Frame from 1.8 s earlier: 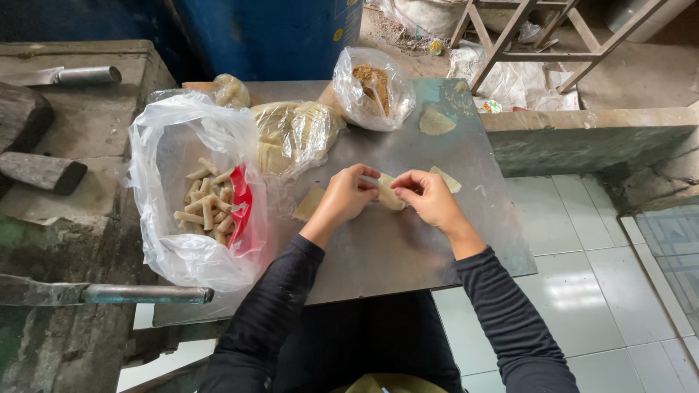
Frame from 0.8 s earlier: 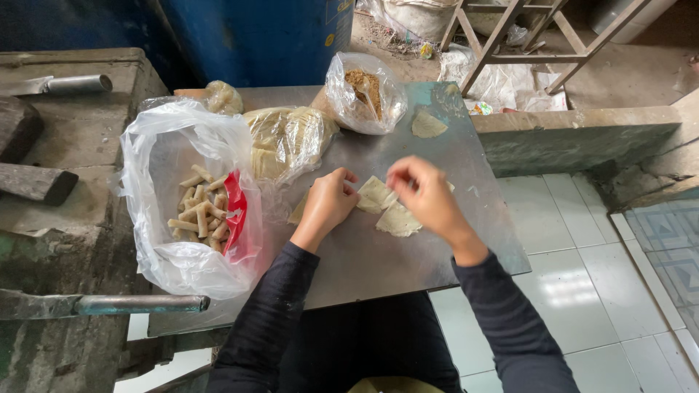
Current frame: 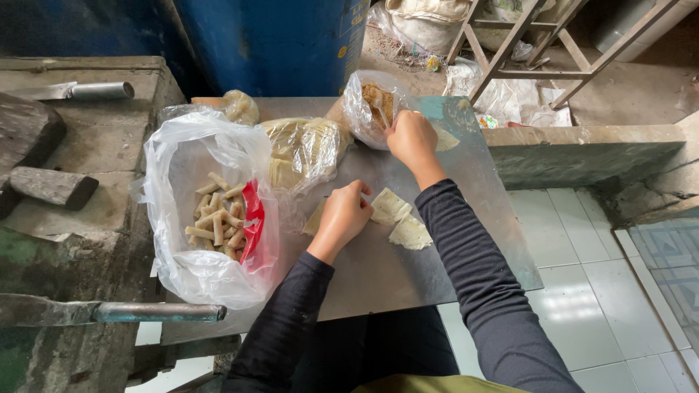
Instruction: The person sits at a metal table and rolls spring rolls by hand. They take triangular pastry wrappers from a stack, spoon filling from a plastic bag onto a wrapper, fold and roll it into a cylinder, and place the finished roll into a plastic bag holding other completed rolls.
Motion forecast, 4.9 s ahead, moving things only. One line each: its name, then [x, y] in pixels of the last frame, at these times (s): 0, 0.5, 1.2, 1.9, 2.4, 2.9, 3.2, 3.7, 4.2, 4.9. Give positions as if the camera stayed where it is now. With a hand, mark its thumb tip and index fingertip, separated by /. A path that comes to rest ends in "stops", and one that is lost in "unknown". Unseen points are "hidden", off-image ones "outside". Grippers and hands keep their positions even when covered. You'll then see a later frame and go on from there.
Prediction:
triangular pastry wrapper: [388, 207] [387, 207] [385, 207] [383, 205] [382, 206] [387, 206] [387, 206] [381, 204] [380, 201] [379, 196]
small clear plastic spoon: [384, 118] [383, 99] [406, 113] [394, 217] [404, 210] [399, 123] [384, 122] stops
left hand: [367, 207]/[365, 193] [367, 208]/[365, 192] [359, 206]/[360, 191] [359, 207]/[357, 190] [362, 201]/[359, 190] [373, 209]/[372, 192] [378, 210]/[373, 195] [379, 223]/[374, 212] [376, 200]/[373, 196] [376, 200]/[370, 196]
right hand: [388, 128]/[396, 127] [390, 87]/[390, 87] [442, 106]/[432, 112] [420, 226]/[412, 219] [436, 217]/[429, 212] [412, 133]/[416, 131] [402, 207]/[408, 201] [392, 218]/[384, 205] [384, 201]/[386, 194] [385, 198]/[390, 194]

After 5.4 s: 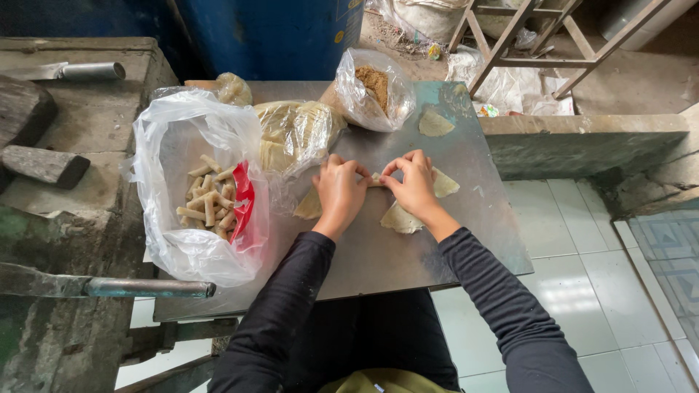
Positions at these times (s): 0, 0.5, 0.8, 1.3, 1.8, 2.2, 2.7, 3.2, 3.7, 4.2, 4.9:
triangular pastry wrapper: [376, 180] [377, 170] [376, 169] [239, 168] hidden hidden hidden hidden hidden hidden hidden
triangular pastry wrapper: [401, 218] [401, 218] [401, 218] [388, 178] [390, 197] [390, 197] [390, 197] [390, 197] [383, 198] stops
small clear plastic spoon: [379, 108] [379, 108] [379, 108] hidden hidden hidden hidden [375, 110] [384, 92] [413, 133] [386, 207]
left hand: [368, 181]/[365, 179] [364, 157]/[358, 153] [380, 171]/[371, 167] [250, 158]/[231, 162] [390, 89]/[387, 70] [394, 91]/[387, 80] [376, 155]/[365, 147] [369, 203]/[358, 197] [363, 201]/[357, 186] stops
right hand: [381, 182]/[386, 179] [383, 161]/[389, 159] [392, 200]/[397, 192] [392, 180]/[392, 173] [335, 261]/[328, 201] [391, 204]/[429, 143] [413, 125]/[428, 103] [381, 130]/[383, 117] [399, 80]/[391, 84] [456, 126]/[445, 128] [414, 225]/[402, 218]

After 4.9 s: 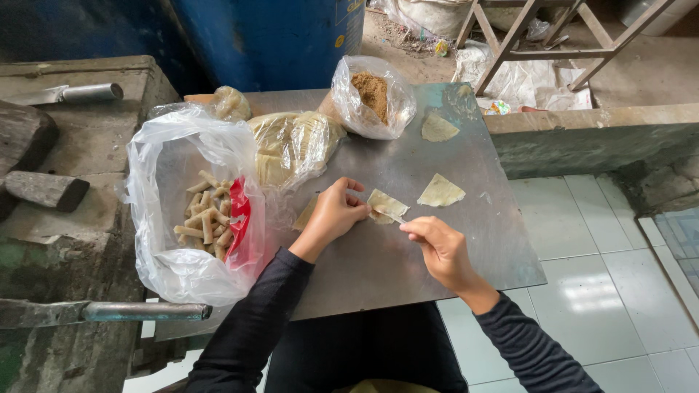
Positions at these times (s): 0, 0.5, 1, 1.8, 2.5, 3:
small clear plastic spoon: [391, 215] [420, 175] [385, 119] stops
left hand: [366, 207]/[359, 189] [369, 209]/[366, 195] [378, 214]/[376, 210] [378, 219]/[374, 211] [380, 213]/[371, 207] [372, 203]/[368, 195]
right hand: [420, 232]/[407, 225] [451, 184]/[443, 178] [400, 181]/[406, 169] [394, 211]/[398, 201] [386, 204]/[383, 202] [382, 202]/[388, 194]

